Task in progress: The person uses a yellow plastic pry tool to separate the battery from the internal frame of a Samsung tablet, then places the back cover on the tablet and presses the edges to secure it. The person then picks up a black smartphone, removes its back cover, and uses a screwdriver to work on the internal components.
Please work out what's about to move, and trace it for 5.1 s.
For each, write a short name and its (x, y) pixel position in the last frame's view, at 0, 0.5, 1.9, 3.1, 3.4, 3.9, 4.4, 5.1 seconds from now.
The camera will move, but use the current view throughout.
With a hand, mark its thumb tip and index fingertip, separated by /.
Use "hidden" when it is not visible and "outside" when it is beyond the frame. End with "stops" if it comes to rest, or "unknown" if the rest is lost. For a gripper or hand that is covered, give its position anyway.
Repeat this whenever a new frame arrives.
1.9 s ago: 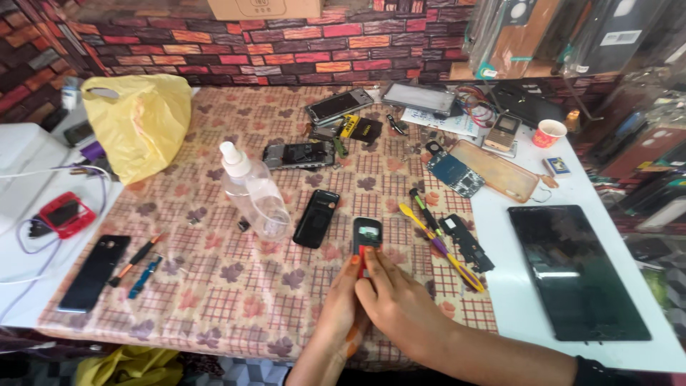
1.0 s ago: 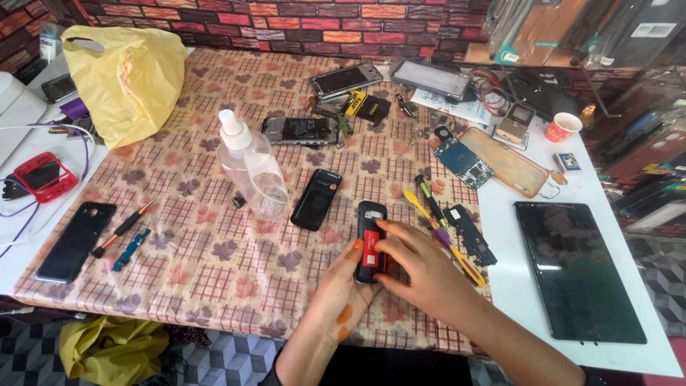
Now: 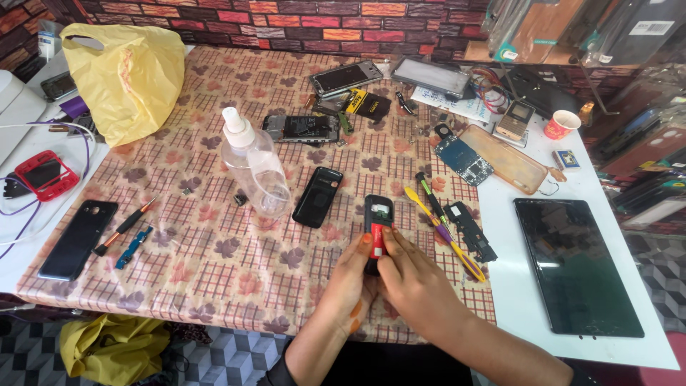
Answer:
small black phone with red battery: (377, 233) (374, 236) (372, 233) (395, 238) (403, 250) (407, 256) (404, 251) (402, 247)
left hand: (365, 235)/(384, 235) (361, 239)/(377, 223) (359, 232)/(374, 225) (388, 259)/(389, 223) (399, 282)/(398, 236) (398, 280)/(406, 240) (396, 273)/(403, 237) (389, 271)/(401, 237)
right hand: (389, 271)/(388, 256) (387, 274)/(389, 232) (401, 255)/(400, 246) (388, 280)/(402, 238) (394, 291)/(405, 244) (394, 290)/(405, 249) (394, 286)/(405, 251) (390, 286)/(410, 246)

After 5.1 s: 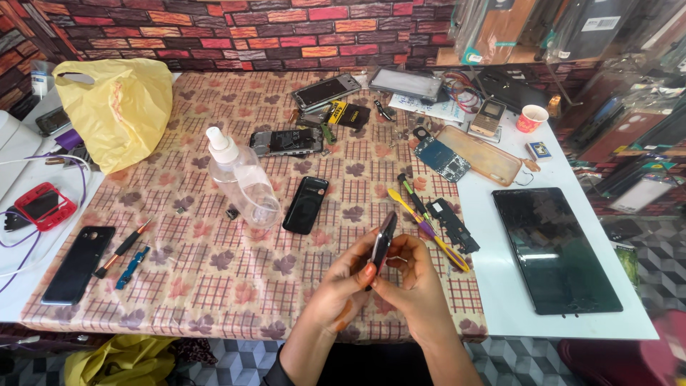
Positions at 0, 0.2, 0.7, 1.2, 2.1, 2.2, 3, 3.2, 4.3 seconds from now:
small black phone with red battery: (383, 244) (382, 250) (389, 262) (387, 250) (382, 216) (382, 217) (363, 222) stops
green and black screwdriver: (414, 198) (414, 198) (414, 198) (414, 198) (414, 198) (414, 198) (414, 198) (414, 198) (412, 298)
left hand: (370, 266)/(382, 236) (360, 259)/(388, 232) (372, 271)/(403, 244) (368, 255)/(401, 235) (363, 216)/(391, 206) (361, 216)/(391, 207) (334, 206)/(375, 208) (335, 203)/(381, 206) (339, 207)/(375, 207)
right hand: (374, 282)/(392, 243) (371, 287)/(394, 249) (373, 295)/(399, 257) (373, 285)/(400, 249) (370, 248)/(394, 216) (370, 249)/(392, 216) (376, 302)/(386, 274) (444, 346)/(442, 334) (395, 291)/(398, 276)

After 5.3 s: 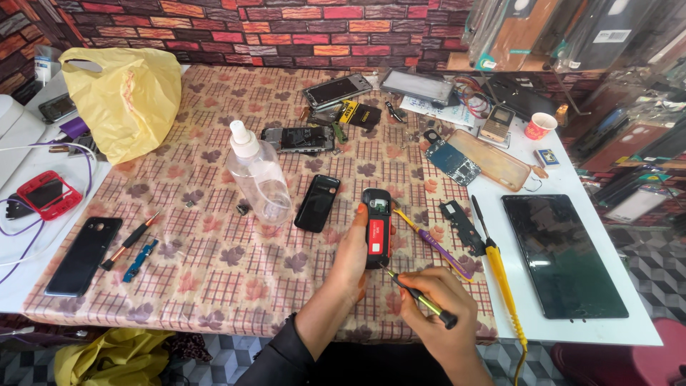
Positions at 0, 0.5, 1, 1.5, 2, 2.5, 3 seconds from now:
small black phone with red battery: (376, 228) (367, 225) stops
green and black screwdriver: (422, 298) (402, 307) (411, 307) (421, 287) (411, 296) (389, 308) (389, 307)
left hand: (360, 208)/(391, 217) (348, 205)/(383, 210) stops
right hand: (403, 294)/(404, 278) (385, 292)/(385, 283) (393, 295)/(397, 284) (400, 283)/(400, 271) (390, 283)/(392, 275) (377, 290)/(375, 282) (376, 286)/(377, 279)

